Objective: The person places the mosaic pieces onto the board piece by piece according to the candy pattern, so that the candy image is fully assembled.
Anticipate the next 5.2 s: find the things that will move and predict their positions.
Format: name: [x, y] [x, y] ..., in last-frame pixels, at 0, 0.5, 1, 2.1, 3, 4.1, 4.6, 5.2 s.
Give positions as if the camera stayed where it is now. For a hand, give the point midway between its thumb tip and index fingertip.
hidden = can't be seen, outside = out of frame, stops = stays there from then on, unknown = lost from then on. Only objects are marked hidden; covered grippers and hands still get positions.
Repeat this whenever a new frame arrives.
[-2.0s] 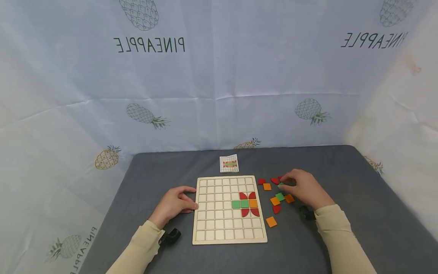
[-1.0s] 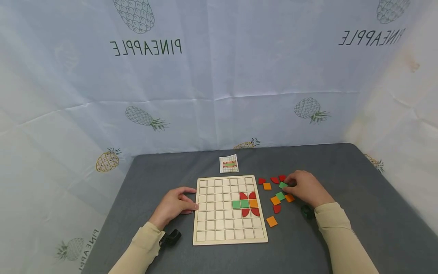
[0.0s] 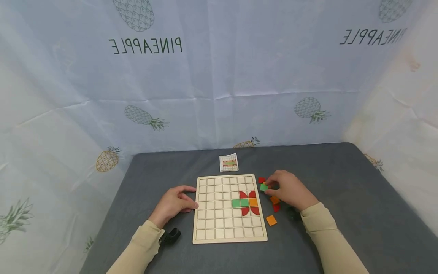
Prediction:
green square tile: [264, 187] [232, 199] [228, 205] stops
green square tile: [280, 195] [280, 195] [280, 195] hidden [281, 195] [227, 198] [220, 204] [220, 205]
right hand: [266, 192] [234, 205] [230, 210] [265, 199] [283, 199] [227, 202] [220, 208] [221, 209]

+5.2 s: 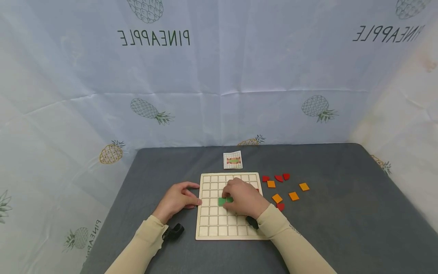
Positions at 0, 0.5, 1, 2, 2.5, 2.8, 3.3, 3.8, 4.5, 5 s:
orange square tile: [304, 186] [304, 186] [304, 187] [305, 187] [290, 187] [268, 184] [246, 190] [239, 192] stops
right hand: [223, 205] [225, 204] [269, 192] [307, 190] [291, 189] [269, 187] [244, 193] [239, 196] [238, 196] [256, 188]

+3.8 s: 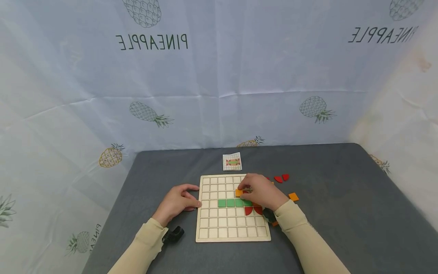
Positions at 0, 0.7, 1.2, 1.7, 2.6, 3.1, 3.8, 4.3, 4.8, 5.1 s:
orange square tile: [294, 197] [294, 197] [294, 197] [294, 197] [276, 194] [251, 204] [240, 211] stops
right hand: [238, 197] [238, 197] [256, 189] [292, 194] [279, 198] [253, 208] [244, 216] [243, 215] [244, 215] [257, 206]

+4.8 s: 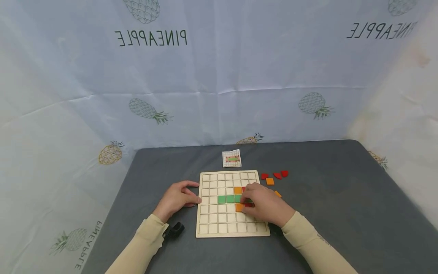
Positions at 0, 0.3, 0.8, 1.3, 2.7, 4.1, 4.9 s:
orange square tile: [274, 216] [274, 216] [274, 216] [274, 216] [231, 189] stops
right hand: [243, 211] [256, 202] [276, 216] [276, 220] [232, 193] [247, 185] [272, 184]

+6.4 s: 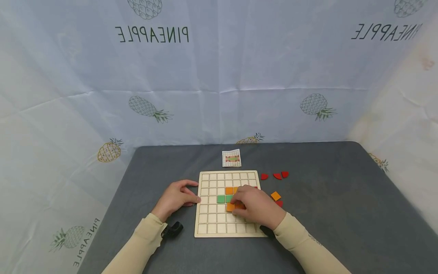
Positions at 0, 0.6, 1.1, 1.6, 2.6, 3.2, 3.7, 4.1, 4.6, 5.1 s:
right hand: [233, 212] [232, 214] [232, 213] [233, 212] [271, 182] [285, 179] [286, 179] stops

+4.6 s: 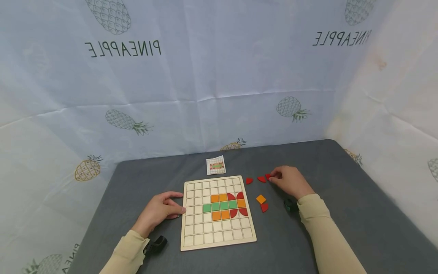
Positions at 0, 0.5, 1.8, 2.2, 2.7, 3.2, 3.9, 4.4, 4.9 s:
red quarter-circle tile: [268, 177] [268, 176] [266, 174] [266, 173] [268, 172] [227, 179] [206, 197] stops
right hand: [271, 181] [272, 180] [268, 178] [270, 176] [268, 177] [227, 184] [203, 203] stops

